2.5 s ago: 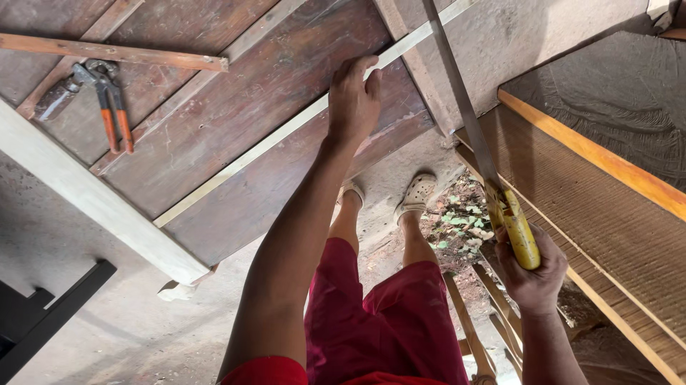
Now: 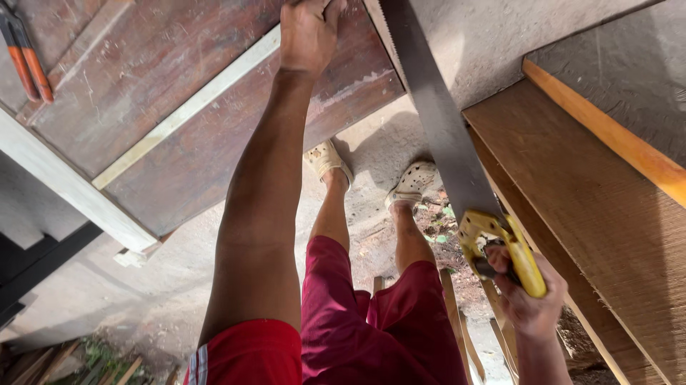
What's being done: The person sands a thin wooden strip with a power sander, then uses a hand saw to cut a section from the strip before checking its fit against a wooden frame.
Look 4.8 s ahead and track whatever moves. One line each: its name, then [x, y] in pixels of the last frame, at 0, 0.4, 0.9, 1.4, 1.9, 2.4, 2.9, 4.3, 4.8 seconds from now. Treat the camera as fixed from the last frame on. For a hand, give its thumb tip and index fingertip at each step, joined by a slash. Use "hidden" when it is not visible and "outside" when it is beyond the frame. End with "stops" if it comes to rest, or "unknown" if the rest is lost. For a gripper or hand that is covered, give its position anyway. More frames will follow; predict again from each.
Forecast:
hand saw with yellow handle: [448, 144] [504, 125] [441, 100] [426, 91] [418, 50] outside outside [515, 88] [192, 8]
long thin pale wooden strip: [263, 49] [308, 75] [306, 75] [307, 73] [311, 73] [302, 69] [302, 80] [223, 117] [241, 165]
left hand: [338, 11]/outside [383, 43]/[375, 18] [383, 20]/outside [392, 18]/outside [396, 20]/outside [394, 24]/outside [398, 27]/outside [392, 27]/outside [337, 163]/[331, 126]
right hand: [499, 275]/[502, 262] [535, 272]/[545, 247] [459, 231]/[475, 221] [458, 231]/[474, 218] [461, 204]/[464, 209] [435, 144]/[447, 143] [419, 116]/[432, 117] [602, 283]/[608, 254] [539, 134]/[514, 117]

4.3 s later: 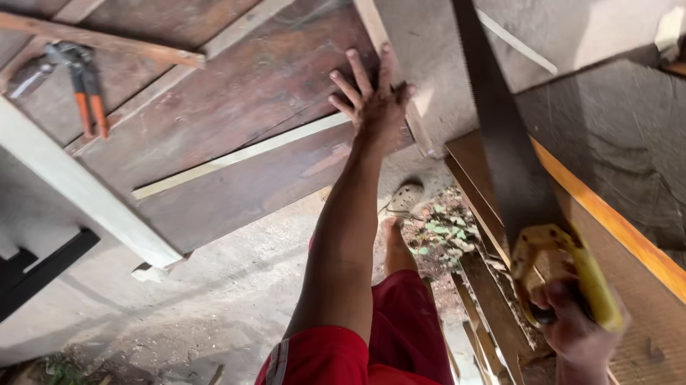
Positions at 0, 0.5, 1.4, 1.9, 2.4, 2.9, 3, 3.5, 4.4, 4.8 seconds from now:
hand saw with yellow handle: [509, 155] [235, 146] outside outside stops
long thin pale wooden strip: [268, 144] [268, 185] [259, 155] [251, 143] [241, 138] [251, 133] [251, 135] [257, 131] [248, 141] [239, 150]
left hand: [412, 84]/[385, 43] [360, 185]/[360, 157] [339, 126]/[345, 98] [335, 116]/[337, 89] [318, 110]/[325, 85] [378, 84]/[379, 50] [384, 80]/[384, 53] [387, 82]/[385, 68] [389, 77]/[391, 69] [360, 96]/[352, 65]
right hand: [556, 283]/[560, 264] [527, 194]/[511, 180] outside [407, 77]/[407, 70] [403, 78]/[420, 72] [394, 73]/[409, 68] [393, 77]/[409, 67] [394, 75]/[411, 68] [393, 64]/[415, 66] [396, 64]/[423, 55]

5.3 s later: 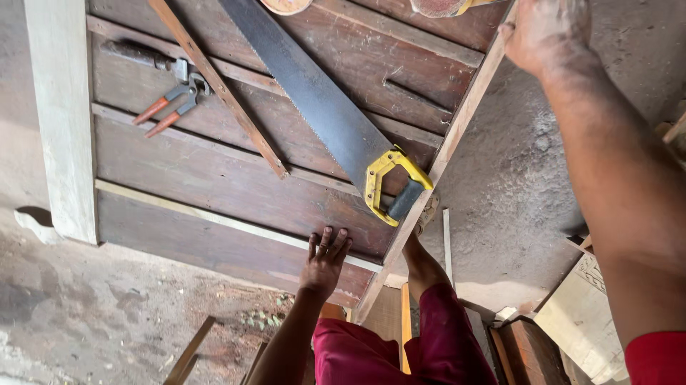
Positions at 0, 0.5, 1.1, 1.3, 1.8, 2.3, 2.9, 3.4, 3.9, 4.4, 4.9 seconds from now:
long thin pale wooden strip: [238, 225] [237, 218] [363, 119] [372, 116] [377, 106] [372, 112] [362, 115] [360, 113] [358, 113] [356, 117] [354, 111]
yellow power sander: hidden hidden [633, 189] [679, 187] [607, 134] [590, 141] [572, 149] [573, 147] [573, 148] [573, 149] [629, 130]
left hand: [336, 256]/[348, 237] [334, 249]/[348, 233] [444, 125]/[461, 105] [461, 123]/[480, 92] [536, 211]/[572, 197] [485, 105]/[482, 64] [479, 98]/[474, 64] [480, 98]/[478, 60] [478, 100]/[476, 64] [476, 100]/[472, 64] [579, 232]/[595, 218]

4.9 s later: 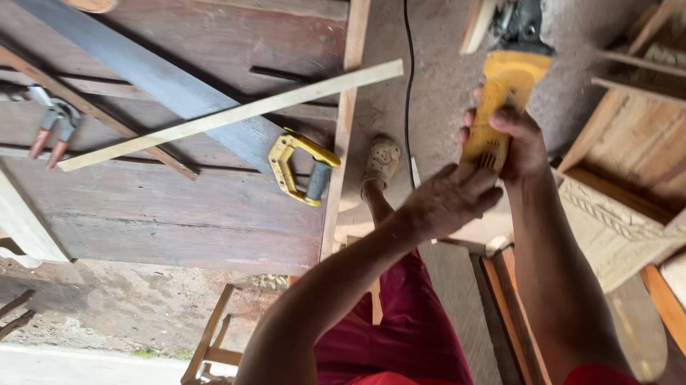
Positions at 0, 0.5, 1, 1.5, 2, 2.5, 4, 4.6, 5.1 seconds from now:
long thin pale wooden strip: [234, 114] [234, 114] [226, 127] [240, 172] [234, 189] [242, 242] [207, 244] [204, 238] [203, 235]
yellow power sander: [508, 88] [526, 82] [408, 17] hidden hidden hidden hidden hidden hidden
left hand: [482, 201]/[490, 187] [486, 199]/[457, 142] [321, 124]/[309, 90] [261, 157]/[265, 141] [242, 180]/[243, 160] [272, 234]/[276, 202] [258, 261]/[267, 253] [262, 257]/[271, 249] [259, 252]/[268, 243]
right hand: [494, 123]/[479, 97] [486, 106]/[499, 94] [395, 70]/[407, 20] unknown

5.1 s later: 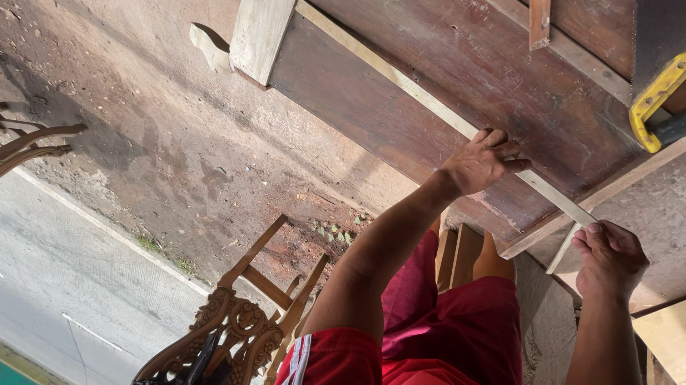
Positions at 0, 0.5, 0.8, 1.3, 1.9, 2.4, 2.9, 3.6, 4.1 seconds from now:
long thin pale wooden strip: [450, 118] [417, 106] [442, 108] [466, 116] [473, 119] [473, 113] [499, 131] [450, 115] [446, 111]
left hand: [505, 169]/[529, 164] [519, 182]/[533, 173] [523, 177]/[538, 172] [519, 169]/[536, 165] [551, 191]/[566, 184] [549, 195]/[560, 190] [556, 193]/[571, 184] [530, 193]/[545, 186] [566, 207]/[581, 201]
right hand: [593, 225]/[596, 225] [572, 212]/[575, 216] [575, 223]/[577, 218] [566, 200]/[567, 208] [560, 197]/[564, 206] [559, 199]/[562, 214] [547, 214]/[560, 208] [549, 236]/[573, 225] [565, 237]/[585, 229]

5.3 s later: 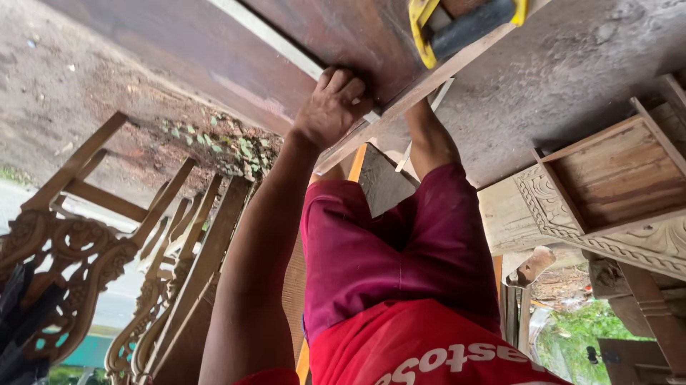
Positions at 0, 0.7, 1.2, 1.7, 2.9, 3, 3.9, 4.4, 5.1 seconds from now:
long thin pale wooden strip: [268, 34] [319, 91] outside outside outside outside outside outside outside
left hand: [357, 116]/[366, 108] [358, 120]/[358, 116] [459, 76]/[484, 62] outside outside outside outside outside outside

